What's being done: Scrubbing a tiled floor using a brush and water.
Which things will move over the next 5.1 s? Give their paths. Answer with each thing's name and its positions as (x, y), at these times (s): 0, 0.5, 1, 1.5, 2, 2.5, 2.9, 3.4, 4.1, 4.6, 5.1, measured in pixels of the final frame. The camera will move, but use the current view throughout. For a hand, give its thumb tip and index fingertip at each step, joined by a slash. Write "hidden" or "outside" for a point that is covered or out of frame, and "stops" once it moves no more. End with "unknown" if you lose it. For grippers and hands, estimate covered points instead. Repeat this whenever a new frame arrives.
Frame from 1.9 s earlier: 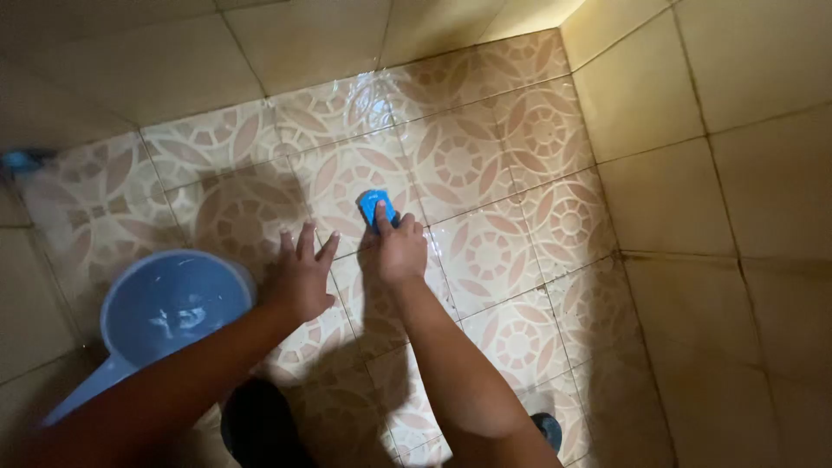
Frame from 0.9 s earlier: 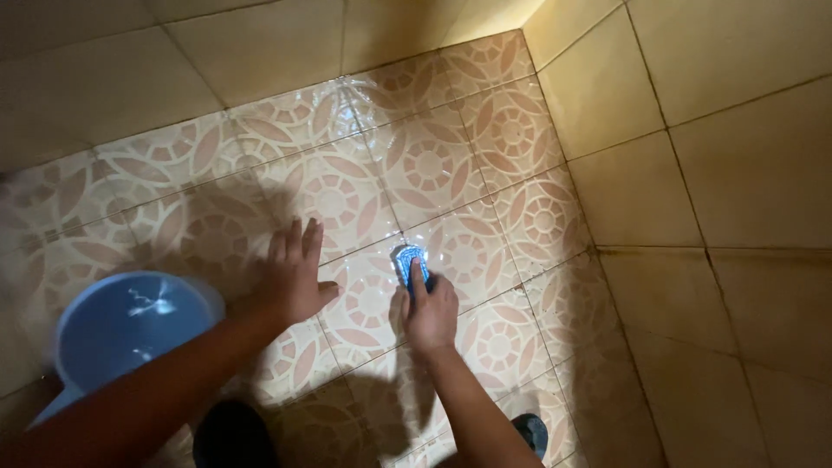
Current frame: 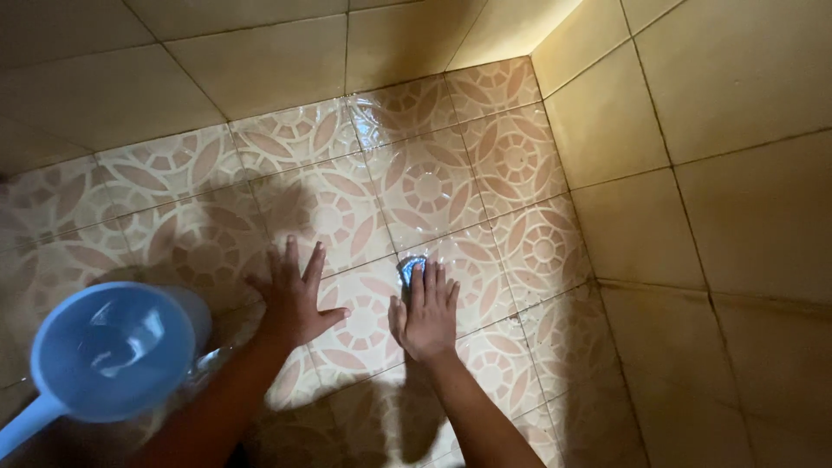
blue scrub brush: (415, 276) (433, 235) (447, 209) (448, 273) (480, 256) (499, 231) (515, 223) (483, 237) (447, 195) (427, 205) (408, 214)
right hand: (396, 301)/(415, 266) (412, 254)/(435, 224) (431, 226)/(457, 196) (430, 289)/(444, 263) (471, 275)/(478, 250) (489, 249)/(498, 226) (507, 239)/(519, 216) (473, 262)/(482, 230) (445, 196)/(451, 234) (422, 230)/(421, 202) (402, 241)/(401, 212)

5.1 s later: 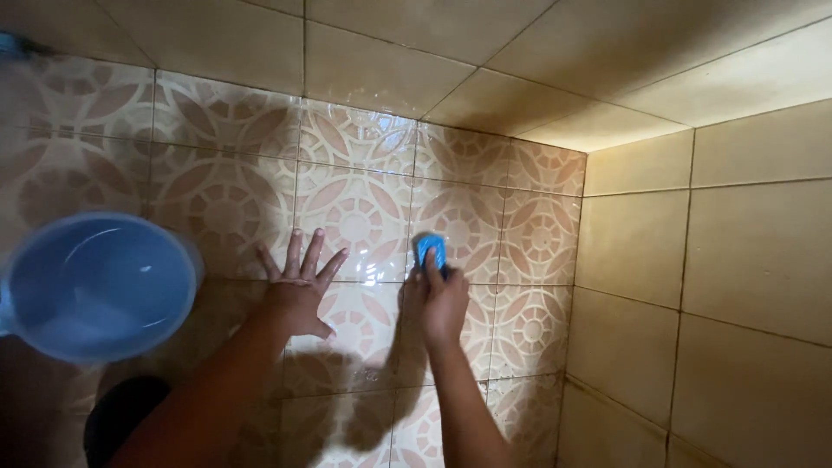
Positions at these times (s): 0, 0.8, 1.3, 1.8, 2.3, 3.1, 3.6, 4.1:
blue scrub brush: (430, 255) (394, 243) (384, 278) (366, 265) (366, 248) (311, 258) (272, 255) (232, 265)
left hand: (327, 335)/(342, 249) (322, 336)/(339, 252) (320, 336)/(336, 253) (317, 321)/(330, 254) (306, 292)/(301, 245) (247, 340)/(245, 286) (245, 355)/(243, 299) (231, 365)/(225, 315)
right hand: (415, 278)/(425, 251) (392, 239)/(390, 270) (375, 305)/(378, 273) (356, 290)/(368, 265) (355, 273)/(369, 249) (299, 287)/(309, 253) (268, 285)/(268, 250) (226, 302)/(222, 266)

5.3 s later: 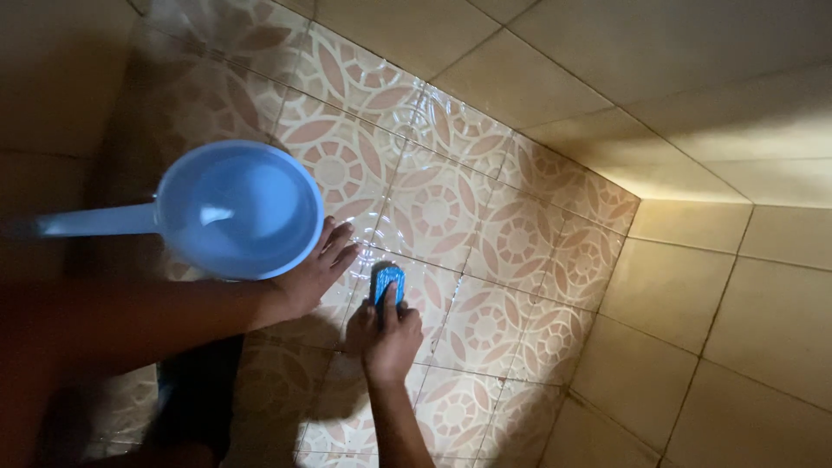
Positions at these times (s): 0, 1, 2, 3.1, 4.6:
blue scrub brush: (389, 287) (438, 262) (453, 268) (442, 344) (468, 330)
left hand: (315, 290)/(354, 248) (310, 300)/(356, 253) (319, 303)/(361, 254) (316, 309)/(366, 261) (323, 304)/(378, 268)
right hand: (370, 309)/(391, 283) (418, 279)/(440, 258) (416, 282)/(461, 268) (400, 357)/(447, 346) (430, 333)/(475, 329)

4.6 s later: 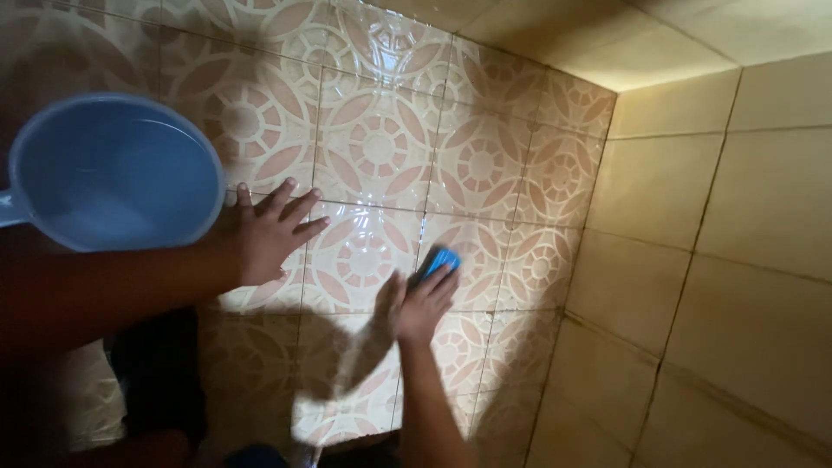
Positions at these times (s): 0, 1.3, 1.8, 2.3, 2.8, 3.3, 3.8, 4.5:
blue scrub brush: (441, 266) (452, 304) (458, 310) (488, 292) (492, 309) (472, 337) (488, 313) (433, 299)
left hand: (276, 272)/(322, 222) (290, 278)/(336, 224) (304, 273)/(335, 206) (307, 273)/(339, 210) (300, 288)/(348, 228) (306, 284)/(344, 220) (330, 253)/(354, 211) (154, 145)/(160, 151)
right hand: (401, 278)/(448, 264) (415, 315)/(458, 304) (420, 311)/(464, 312) (450, 292)/(494, 293) (451, 310)/(498, 312) (435, 336)/(478, 338) (462, 322)/(498, 311) (411, 319)/(442, 294)

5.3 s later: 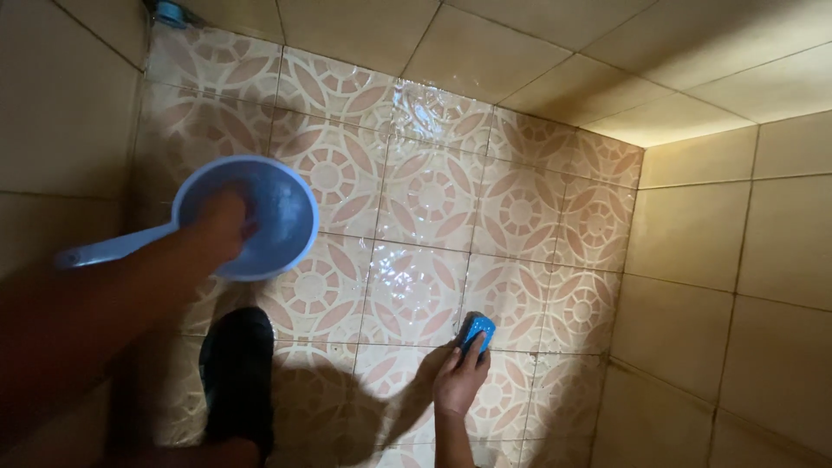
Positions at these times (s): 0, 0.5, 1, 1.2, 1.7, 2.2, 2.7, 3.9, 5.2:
blue scrub brush: (476, 337) (460, 334) (376, 299) (381, 259) (350, 276) (346, 332) (365, 318) (423, 294) (455, 322)
left hand: (240, 192)/(250, 191) (391, 234)/(397, 221) (327, 292)/(326, 264) (322, 297)/(325, 263) (307, 278)/(310, 246) (307, 296)/(332, 270) (313, 294)/(332, 265) (312, 298)/(341, 269) (384, 322)/(396, 277)
right hand: (457, 352)/(483, 333) (445, 349)/(473, 334) (371, 325)/(380, 296) (369, 284)/(382, 258) (349, 302)/(348, 276) (343, 357)/(348, 330) (348, 344)/(371, 313) (401, 312)/(431, 292) (434, 340)/(460, 320)

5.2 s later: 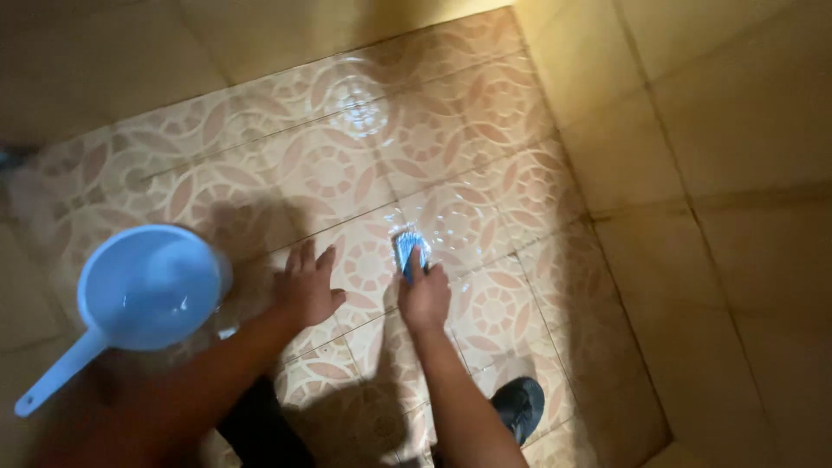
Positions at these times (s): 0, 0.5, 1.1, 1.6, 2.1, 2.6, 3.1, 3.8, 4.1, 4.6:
blue scrub brush: (411, 255) (427, 264) (449, 272) (466, 295) (493, 282) (520, 262) (555, 259) (577, 284) (548, 320) (581, 306)
left hand: (343, 294)/(331, 249) (370, 306)/(323, 250) (368, 324)/(317, 245) (375, 325)/(366, 257) (373, 330)/(364, 259) (374, 330)/(372, 256) stops
right hand: (401, 281)/(414, 251) (410, 286)/(427, 258) (433, 292)/(451, 269) (451, 315)/(467, 293) (476, 296)/(495, 278) (507, 280)/(526, 260) (539, 271)/(558, 256) (563, 293)/(582, 284) (528, 328)/(556, 316) (563, 310)/(585, 309)

